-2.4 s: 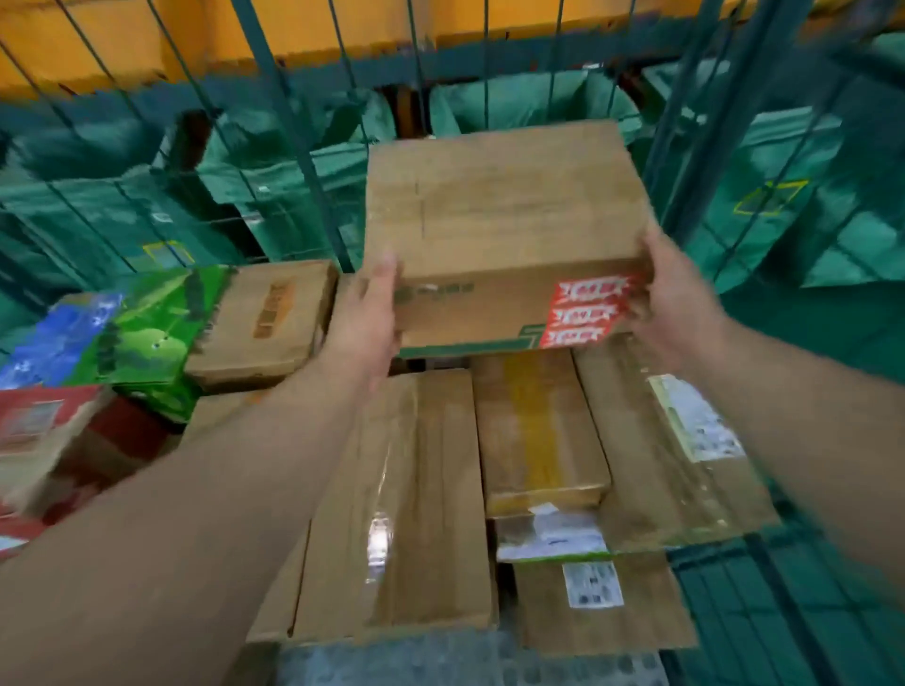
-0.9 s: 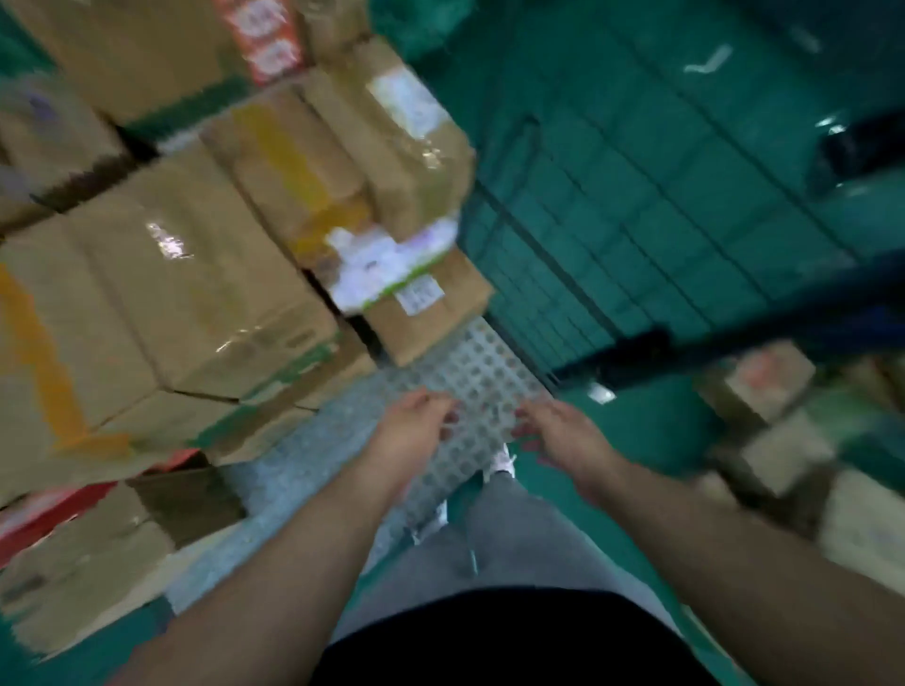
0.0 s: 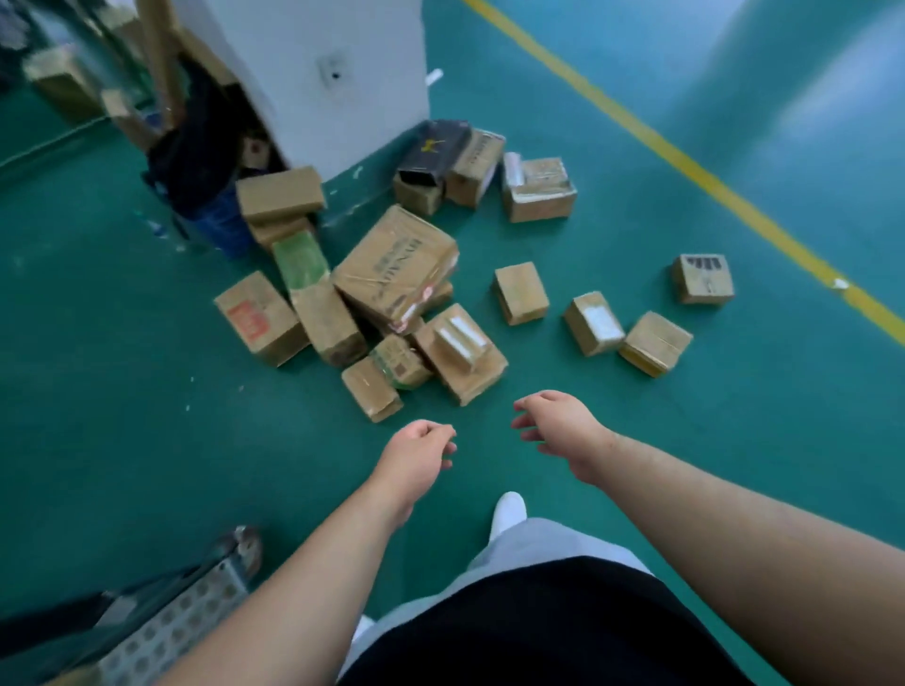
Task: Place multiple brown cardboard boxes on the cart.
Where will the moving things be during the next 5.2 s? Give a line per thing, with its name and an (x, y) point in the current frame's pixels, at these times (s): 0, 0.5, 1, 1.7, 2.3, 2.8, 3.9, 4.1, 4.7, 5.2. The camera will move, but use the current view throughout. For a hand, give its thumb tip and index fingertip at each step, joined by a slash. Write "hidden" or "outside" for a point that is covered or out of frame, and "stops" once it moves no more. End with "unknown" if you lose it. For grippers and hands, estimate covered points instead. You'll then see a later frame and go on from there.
cardboard box with black fan print: (703, 277) (703, 277) (703, 277) (703, 277) (703, 277) (703, 277) (855, 129) (858, 141) outside outside
left hand: (446, 429)/(453, 443) (487, 306)/(491, 316) (701, 259)/(693, 273) (775, 199)/(769, 211) (756, 201)/(758, 208) (695, 285)/(687, 291) (873, 114)/(848, 144) (886, 132)/(860, 165) outside outside
right hand: (526, 404)/(515, 412) (588, 307)/(578, 319) (786, 349)/(769, 354) (887, 246)/(871, 255) (840, 234)/(834, 247) (746, 290)/(743, 294) outside/(903, 116) outside outside (737, 658)/(710, 651)

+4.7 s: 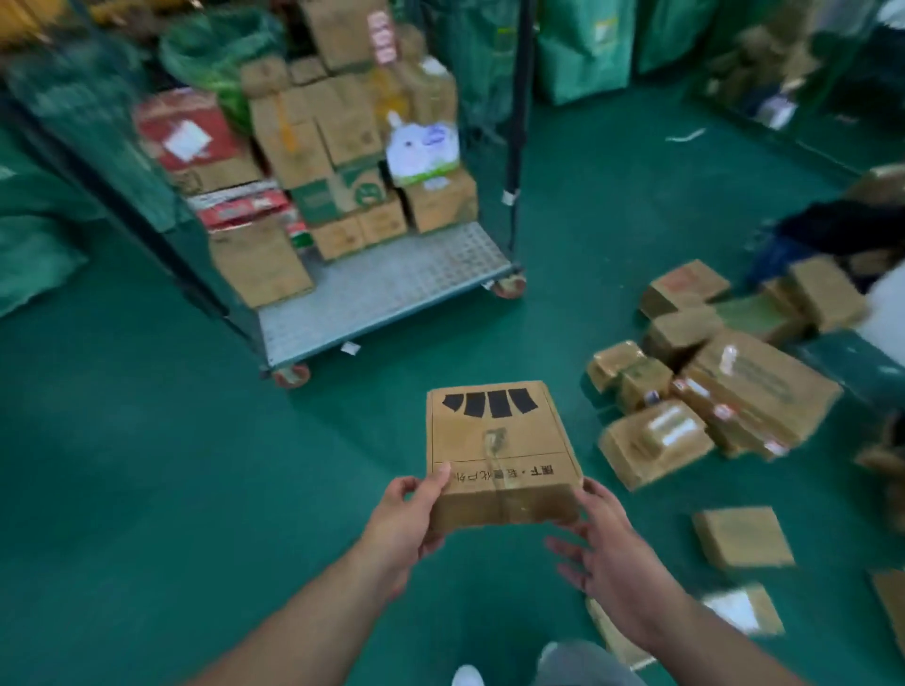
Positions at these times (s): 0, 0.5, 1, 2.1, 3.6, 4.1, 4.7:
cardboard box with black fan print: (501, 453) (433, 270) (385, 173) (306, 52) (167, 49) (154, 55) (156, 55)
left hand: (445, 466)/(436, 485) (395, 298)/(393, 322) (358, 200)/(358, 226) (291, 78)/(290, 95) (168, 63)/(168, 87) (151, 67)/(147, 91) (147, 75)/(134, 92)
right hand: (576, 488)/(574, 479) (491, 268)/(487, 279) (429, 178)/(433, 190) (342, 80)/(348, 92) (225, 120)/(221, 122) (204, 103)/(205, 105) (207, 106)/(203, 104)

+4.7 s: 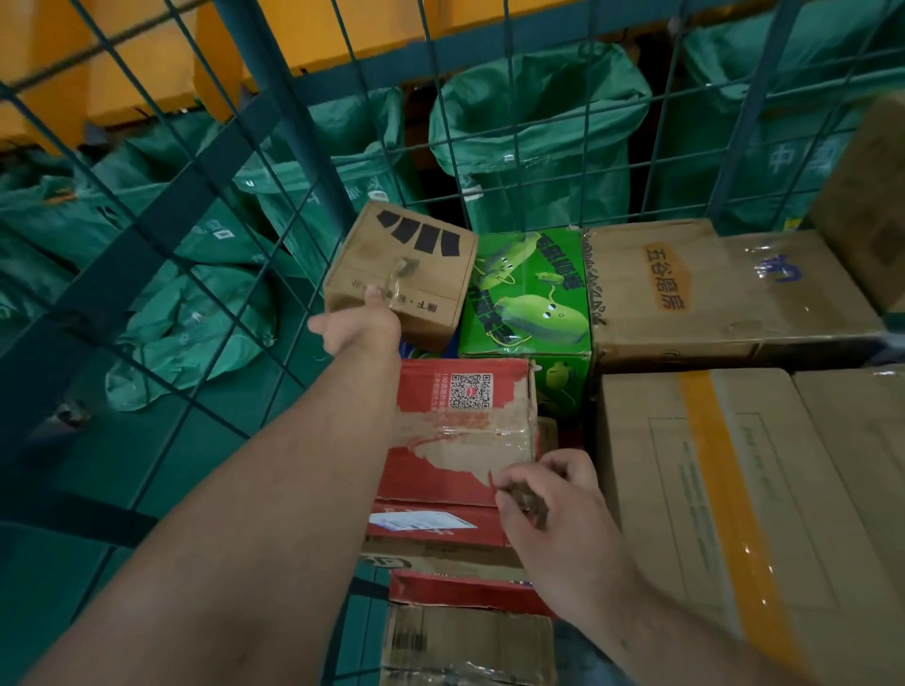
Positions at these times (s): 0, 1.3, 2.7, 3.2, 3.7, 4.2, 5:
cardboard box with black fan print: (403, 272) (421, 318) stops
left hand: (370, 287)/(331, 319) outside unknown
right hand: (497, 491)/(490, 482) outside unknown

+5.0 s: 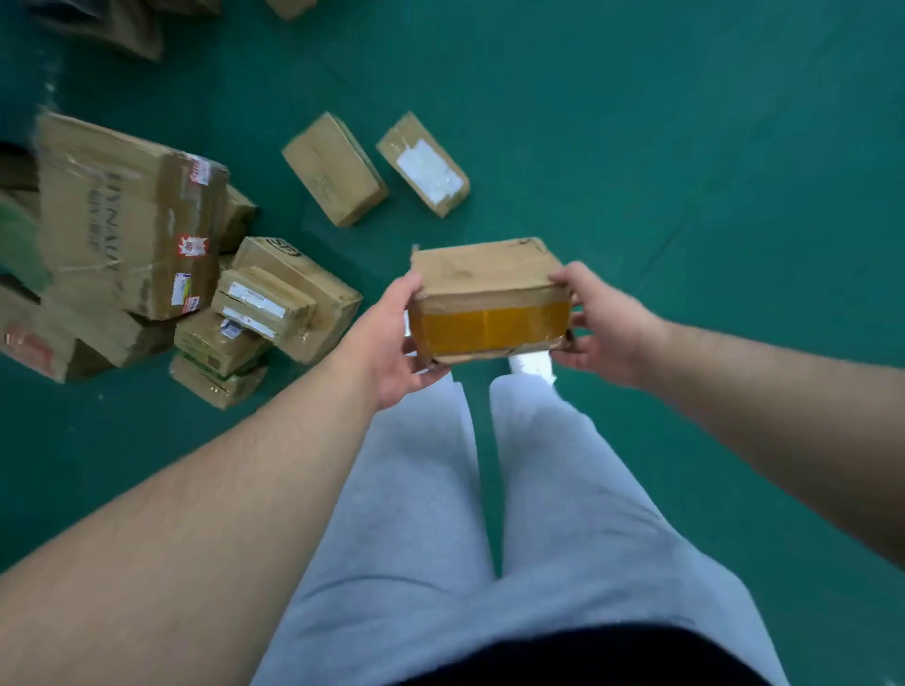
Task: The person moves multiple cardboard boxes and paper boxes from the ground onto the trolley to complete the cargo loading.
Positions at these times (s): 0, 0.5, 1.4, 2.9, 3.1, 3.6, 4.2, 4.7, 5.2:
square cardboard box with yellow tape: (489, 300) (278, 638) outside outside outside outside outside hidden hidden
left hand: (427, 275)/(435, 297) outside outside outside outside outside outside outside outside
right hand: (549, 278)/(550, 297) (301, 665)/(343, 614) outside outside outside outside outside outside outside

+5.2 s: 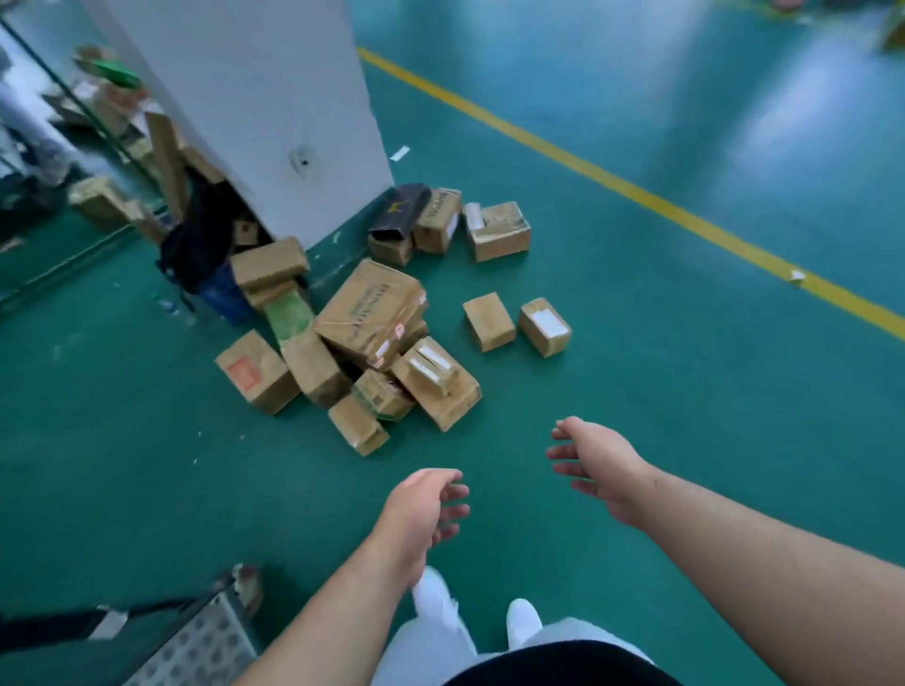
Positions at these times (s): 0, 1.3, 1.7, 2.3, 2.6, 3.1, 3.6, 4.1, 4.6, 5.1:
small cardboard box with white label: (544, 327) (544, 327) (544, 327) (547, 327) (552, 315) (575, 187) (537, 225) (705, 598) outside outside
left hand: (450, 479)/(460, 482) (519, 202)/(528, 205) (528, 231)/(534, 230) (530, 309)/(530, 309) (540, 297)/(541, 297) (572, 154)/(561, 186) (563, 234)/(554, 222) (879, 681)/(832, 683) outside outside
right hand: (562, 425)/(548, 439) (671, 242)/(664, 253) (577, 258)/(572, 269) (563, 333)/(563, 337) (571, 300)/(568, 304) (612, 157)/(595, 142) (566, 159)/(540, 162) (735, 499)/(686, 504) outside outside

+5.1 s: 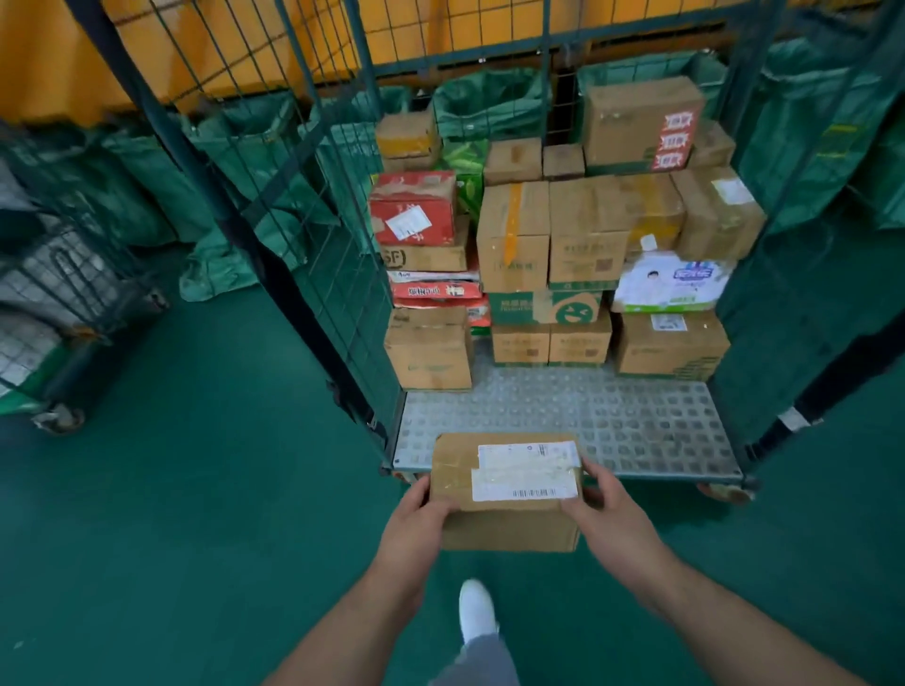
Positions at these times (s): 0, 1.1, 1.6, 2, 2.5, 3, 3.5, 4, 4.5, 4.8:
small cardboard box with white label: (506, 489) (487, 202) (480, 162) (482, 153) (461, 145) (459, 151) (459, 151) hidden hidden hidden
left hand: (458, 502)/(465, 473) (461, 176)/(452, 191) (452, 128)/(447, 149) (457, 129)/(445, 137) (455, 140)/(452, 137) (458, 176)/(462, 173) (551, 252)/(550, 253) (729, 525)/(728, 532) outside outside
right hand: (559, 484)/(571, 450) (511, 195)/(521, 183) (494, 141)/(501, 143) (462, 156)/(466, 162) (456, 145)/(467, 133) (465, 182)/(470, 172) (561, 279)/(564, 280) (753, 591)/(749, 581) outside outside

